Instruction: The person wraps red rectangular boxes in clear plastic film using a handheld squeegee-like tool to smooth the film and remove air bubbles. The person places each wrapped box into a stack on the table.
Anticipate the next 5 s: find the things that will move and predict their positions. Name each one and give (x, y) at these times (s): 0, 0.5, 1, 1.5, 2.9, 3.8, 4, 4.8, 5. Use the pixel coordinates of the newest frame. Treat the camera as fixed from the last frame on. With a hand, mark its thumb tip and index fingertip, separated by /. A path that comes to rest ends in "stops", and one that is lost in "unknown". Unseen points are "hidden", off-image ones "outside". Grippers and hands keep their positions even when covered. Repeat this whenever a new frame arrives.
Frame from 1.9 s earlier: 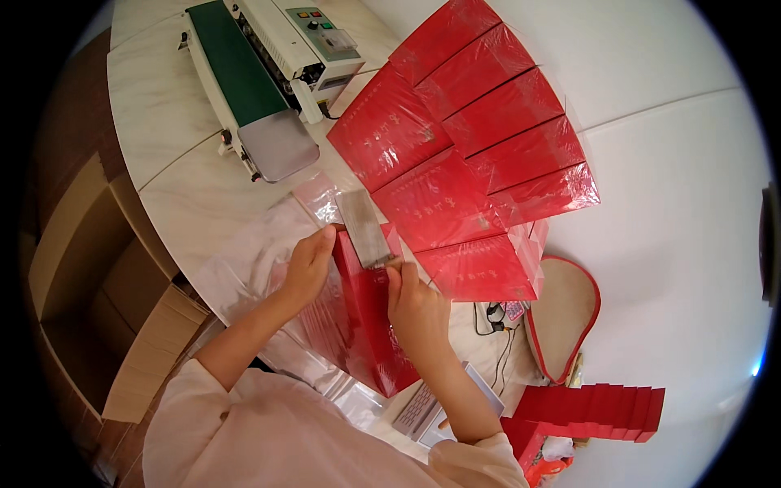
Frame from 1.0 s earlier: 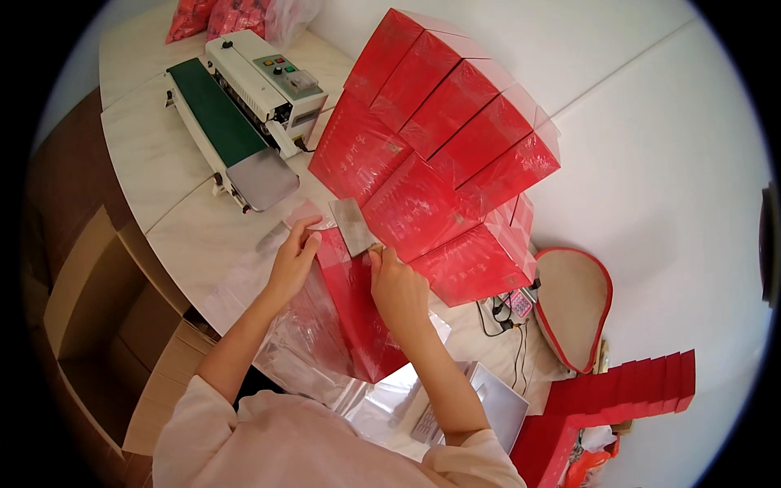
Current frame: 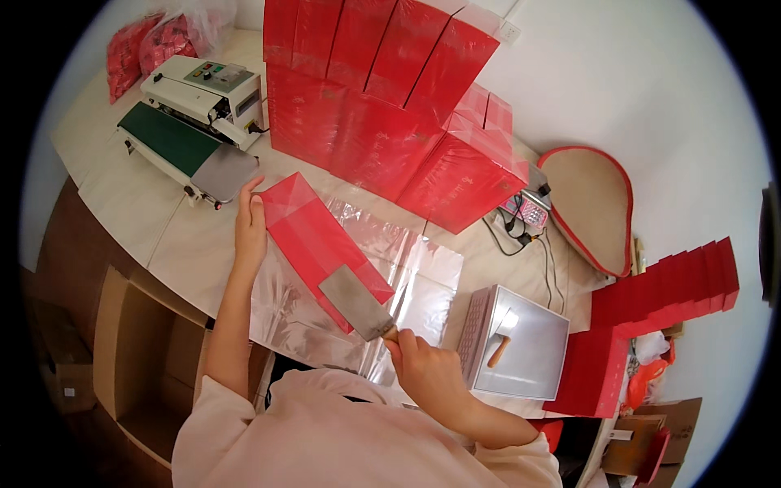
red box wrapped in clear film: (320, 250) (304, 243) (288, 253) (307, 253) (493, 299) (495, 100) (498, 102) (486, 86) (486, 86)
metal scraper with wooden handle: (364, 310) (365, 327) (520, 362) (510, 370) stops
left hand: (254, 194)/(262, 180) (245, 187)/(255, 172) (237, 187)/(247, 172) (241, 199)/(253, 186) (399, 359)/(415, 294) (458, 174)/(456, 187) (457, 163)/(450, 180) (313, 304)/(323, 315) (321, 314)/(328, 321)
right hand: (384, 345)/(405, 351) (384, 357)/(402, 361) (518, 372)/(510, 380) (482, 350)/(500, 345) (518, 348)/(507, 324) (546, 100)/(547, 85) (519, 101)/(531, 85) (440, 263)/(433, 262) (383, 330)/(377, 330)

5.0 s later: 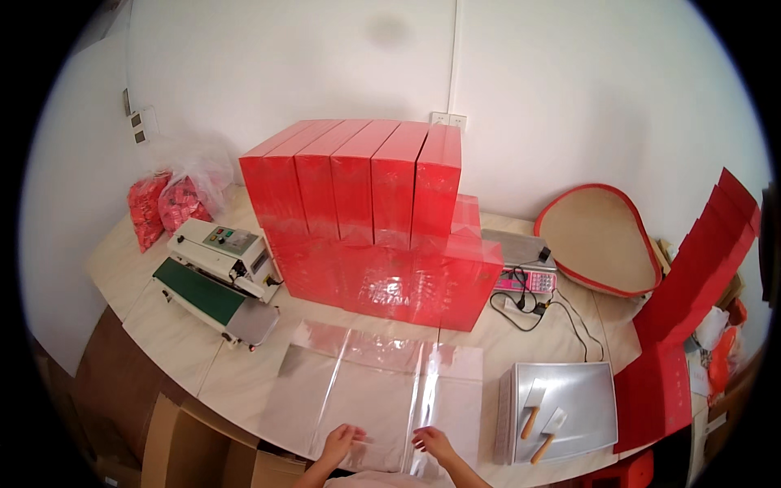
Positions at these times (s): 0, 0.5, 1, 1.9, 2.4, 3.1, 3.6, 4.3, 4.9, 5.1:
red box with gold lettering: (657, 393) (657, 393) (657, 393) (651, 393) (632, 440) (516, 472) outside (372, 426) (392, 389) (389, 389)
left hand: (352, 427)/(360, 432) (382, 487)/outside outside (649, 397)/(629, 395) (642, 443)/(624, 426) outside outside (319, 444)/(338, 447) (323, 428)/(315, 410) (303, 423)/(285, 399)
right hand: (417, 431)/(412, 433) outside/(423, 486) outside (677, 429)/(672, 429) (649, 450)/(633, 451) (584, 466)/(556, 461) outside/(429, 465) (405, 412)/(419, 394) (380, 390)/(414, 365) (375, 388)/(406, 365)

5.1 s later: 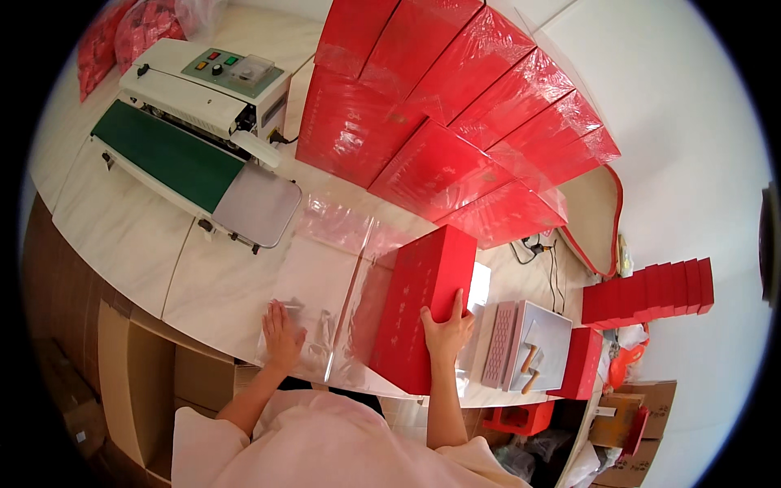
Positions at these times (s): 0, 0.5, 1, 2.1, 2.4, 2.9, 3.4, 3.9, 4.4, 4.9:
clear plastic film sheet: (332, 293) (335, 292) (333, 290) (329, 297) (334, 299) (333, 292) (337, 290) (351, 302) (397, 311) (400, 311)
left hand: (303, 333)/(281, 304) (297, 333)/(287, 308) (298, 332)/(297, 305) (268, 351)/(265, 359) (295, 351)/(277, 360) (308, 361)/(288, 365) (269, 342)/(265, 351) (273, 321)/(263, 305) (409, 266)/(397, 246) (433, 279)/(418, 256)
right hand: (423, 311)/(462, 291) (423, 309)/(464, 290) (308, 365)/(312, 333) (303, 370)/(306, 345) (302, 372)/(314, 345) (319, 354)/(322, 343) (397, 362)/(402, 368) (397, 387)/(400, 398) (421, 401)/(416, 409) (434, 404)/(423, 410)

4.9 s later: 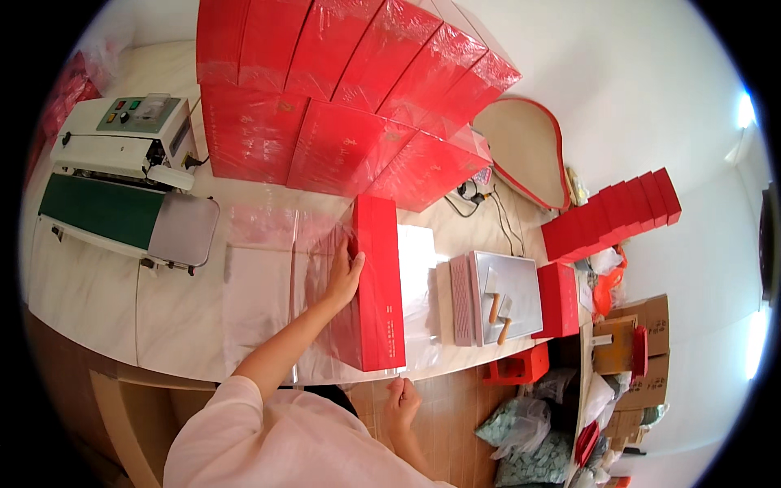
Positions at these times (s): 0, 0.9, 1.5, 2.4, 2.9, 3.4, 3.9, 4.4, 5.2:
red box with gold lettering: (372, 283) (369, 283) (372, 283) (393, 291) (503, 290) (340, 326) (330, 377) (337, 380) (342, 376)
clear plastic film sheet: (339, 293) (342, 284) (344, 285) (345, 307) (391, 297) (307, 274) (302, 325) (319, 328) (343, 327)
left hand: (361, 253)/(344, 235) (366, 245)/(344, 228) (377, 313)/(348, 288) (280, 337)/(271, 329) (279, 334)/(284, 335) (238, 323)/(257, 323) (233, 360)/(224, 355) (242, 293)/(224, 276) (303, 303)/(302, 297)
right hand: (399, 377)/(392, 386) (367, 257)/(384, 253) (381, 227)/(395, 224) (402, 279)/(433, 251) (528, 296)/(564, 253) (390, 384)/(364, 325) (355, 408)/(312, 384) (351, 408)/(318, 390) (338, 406)/(312, 388)

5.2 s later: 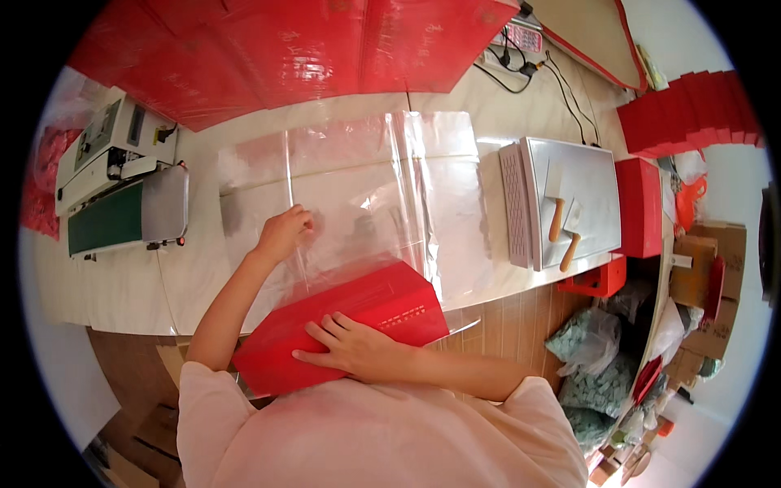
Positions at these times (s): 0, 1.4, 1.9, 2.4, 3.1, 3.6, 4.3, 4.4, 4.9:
red box with gold lettering: (342, 327) (316, 269) (318, 265) (321, 267) (313, 271) (312, 274) (316, 276) (317, 276) (311, 275)
clear plastic film sheet: (348, 262) (319, 256) (325, 254) (340, 263) (315, 268) (316, 274) (324, 291) (324, 293) (317, 288)
left hand: (308, 235)/(306, 228) (291, 266)/(289, 255) (297, 266)/(295, 260) (289, 271)/(290, 266) (301, 280)/(303, 269) (307, 292)/(309, 278) (316, 316)/(304, 293) (314, 320)/(301, 300) (305, 315)/(301, 311)
right hand: (336, 364)/(296, 349) (330, 298)/(293, 259) (414, 221)/(413, 211) (483, 236)/(482, 231) (442, 236)/(447, 246) (448, 246)/(452, 256) (455, 298)/(460, 297) (456, 297)/(461, 297) (361, 293)/(341, 254)

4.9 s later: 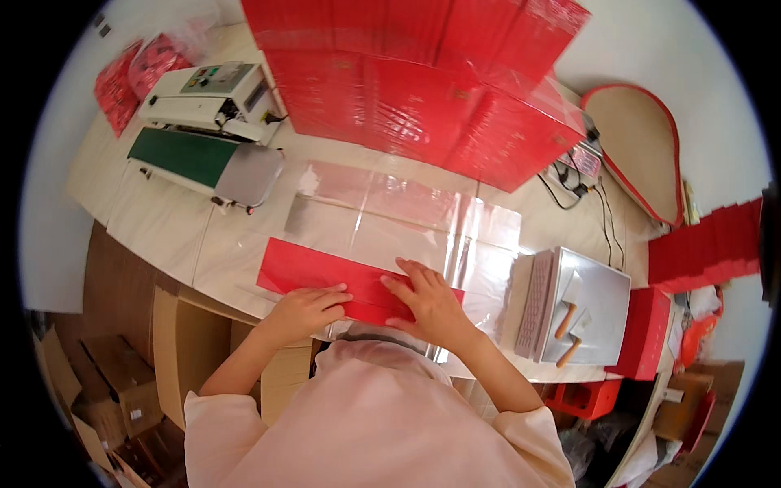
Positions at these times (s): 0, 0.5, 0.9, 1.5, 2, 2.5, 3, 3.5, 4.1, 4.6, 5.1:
red box with gold lettering: (360, 287) (361, 287) (369, 297) (380, 301) (379, 300) (380, 301) (377, 301) (370, 300) (382, 304) stops
clear plastic film sheet: (360, 299) (359, 299) (367, 309) (385, 319) (381, 318) (379, 318) (380, 339) (378, 328) (387, 319) (380, 315) (373, 310)
left hand: (337, 317)/(335, 312) (345, 328)/(343, 322) (359, 331)/(361, 326) (351, 327)/(345, 321) (351, 328)/(345, 322) (352, 329)/(346, 324) (356, 329)/(347, 325) (365, 326)/(361, 317) (360, 315)/(354, 311) (355, 318)/(350, 310) (284, 299)/(276, 295)
right hand: (394, 316)/(394, 279) (398, 332)/(377, 288) (411, 338)/(392, 300) (472, 321)/(465, 319) (471, 315)/(465, 317) (461, 334)/(468, 330) (429, 399)/(437, 384) (503, 346)/(504, 347) (429, 337)/(437, 319) (399, 320)/(403, 313) (404, 313)/(410, 310)

